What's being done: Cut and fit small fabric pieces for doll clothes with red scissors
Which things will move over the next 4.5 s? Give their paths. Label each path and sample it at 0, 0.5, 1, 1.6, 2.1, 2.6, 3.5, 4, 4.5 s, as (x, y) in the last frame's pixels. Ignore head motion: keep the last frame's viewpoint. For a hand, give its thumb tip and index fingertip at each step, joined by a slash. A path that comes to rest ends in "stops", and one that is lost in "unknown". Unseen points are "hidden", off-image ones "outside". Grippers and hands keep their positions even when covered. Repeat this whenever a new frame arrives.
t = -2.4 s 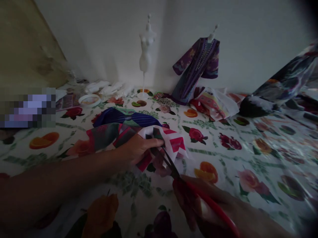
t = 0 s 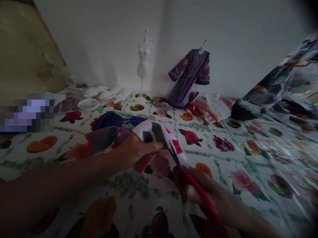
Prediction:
red-handled scissors: (187, 177) (186, 174) (186, 177) (206, 172) (210, 151) (219, 151) stops
white, pink and green patterned fabric scrap: (160, 138) (161, 142) (162, 144) (162, 141) (165, 172) (181, 170) (193, 156) (202, 153) (212, 150)
grey-green doll garment with pink trim: (112, 139) (113, 141) (115, 142) (109, 144) (83, 163) hidden (121, 148) (125, 162) (103, 157)
left hand: (168, 144)/(166, 140) (169, 148)/(168, 144) (171, 150)/(166, 145) (164, 141)/(156, 144) (177, 209)/(174, 198) (173, 163)/(171, 156) (117, 116)/(121, 119) (135, 138)/(137, 137) (162, 149)/(159, 150)
right hand: (181, 187)/(175, 182) (177, 176)/(179, 188) (180, 181)/(167, 176) (200, 178)/(202, 186) (213, 153)/(204, 149) (186, 158)/(182, 157) (195, 151)/(191, 146) unknown

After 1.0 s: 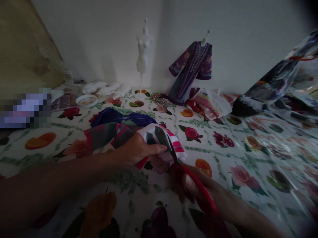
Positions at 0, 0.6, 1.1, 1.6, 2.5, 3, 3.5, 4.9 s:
red-handled scissors: (186, 172) (206, 166) (210, 146) (216, 145) stops
white, pink and green patterned fabric scrap: (161, 139) (162, 137) (165, 167) (181, 165) (193, 152) (202, 149) (213, 146) (195, 150)
grey-green doll garment with pink trim: (111, 136) (108, 137) (92, 151) (73, 159) (117, 135) (122, 149) (99, 147) (99, 147)
blue striped fabric with green lining: (123, 118) (123, 118) (123, 118) (123, 118) (123, 118) (123, 118) (123, 118) (138, 127)
left hand: (171, 145)/(166, 141) (164, 137)/(156, 139) (177, 204)/(174, 193) (173, 158)/(171, 151) (116, 111)/(119, 114) (135, 134)/(137, 133) (162, 145)/(159, 146) (123, 115)/(125, 116)
right hand: (179, 176)/(167, 171) (200, 173)/(202, 181) (213, 149)/(204, 144) (186, 154)/(182, 153) (195, 147)/(191, 142) unknown

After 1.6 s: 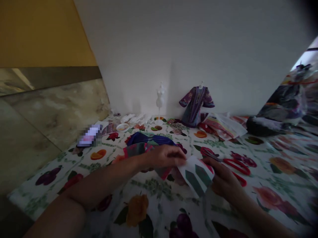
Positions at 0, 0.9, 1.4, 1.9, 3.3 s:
white, pink and green patterned fabric scrap: (197, 174) (208, 166) (215, 163) (223, 160) (210, 166)
grey-green doll garment with pink trim: (144, 152) (151, 148) (153, 159) (141, 156) (141, 156)
blue striped fabric with green lining: (151, 140) (151, 140) (151, 140) (151, 140) (161, 145)
left hand: (187, 163)/(187, 162) (148, 134)/(150, 136) (159, 150)/(160, 150) (180, 160)/(178, 161) (150, 137)/(151, 138)
right hand: (201, 166)/(198, 167) (208, 161)/(205, 158) unknown

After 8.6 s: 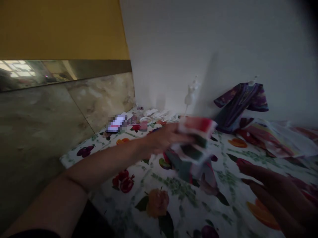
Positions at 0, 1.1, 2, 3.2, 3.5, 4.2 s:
white, pink and green patterned fabric scrap: (195, 139) (139, 127) stops
grey-green doll garment with pink trim: (191, 169) (195, 163) (235, 171) (243, 182) (240, 188) (231, 206)
left hand: (198, 144)/(199, 139) (182, 156)/(185, 155) unknown
right hand: (249, 183)/(241, 164) (238, 181)/(228, 164) (286, 175)/(292, 184) (279, 178)/(281, 176) (282, 212)/(276, 204) (266, 193)/(261, 187)

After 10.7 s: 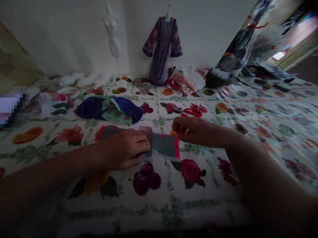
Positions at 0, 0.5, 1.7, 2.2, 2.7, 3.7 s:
grey-green doll garment with pink trim: (151, 143) (154, 144) (138, 143) stops
left hand: (143, 154)/(148, 153) (145, 156)/(154, 153) (122, 113)/(127, 113) (126, 124)/(128, 124) (115, 116)/(115, 117) (102, 98)/(102, 96)
right hand: (177, 137)/(176, 136) (175, 144)/(172, 147) (168, 132)/(170, 134) (166, 128)/(171, 132) (165, 132)/(171, 134) (226, 82)/(229, 82)

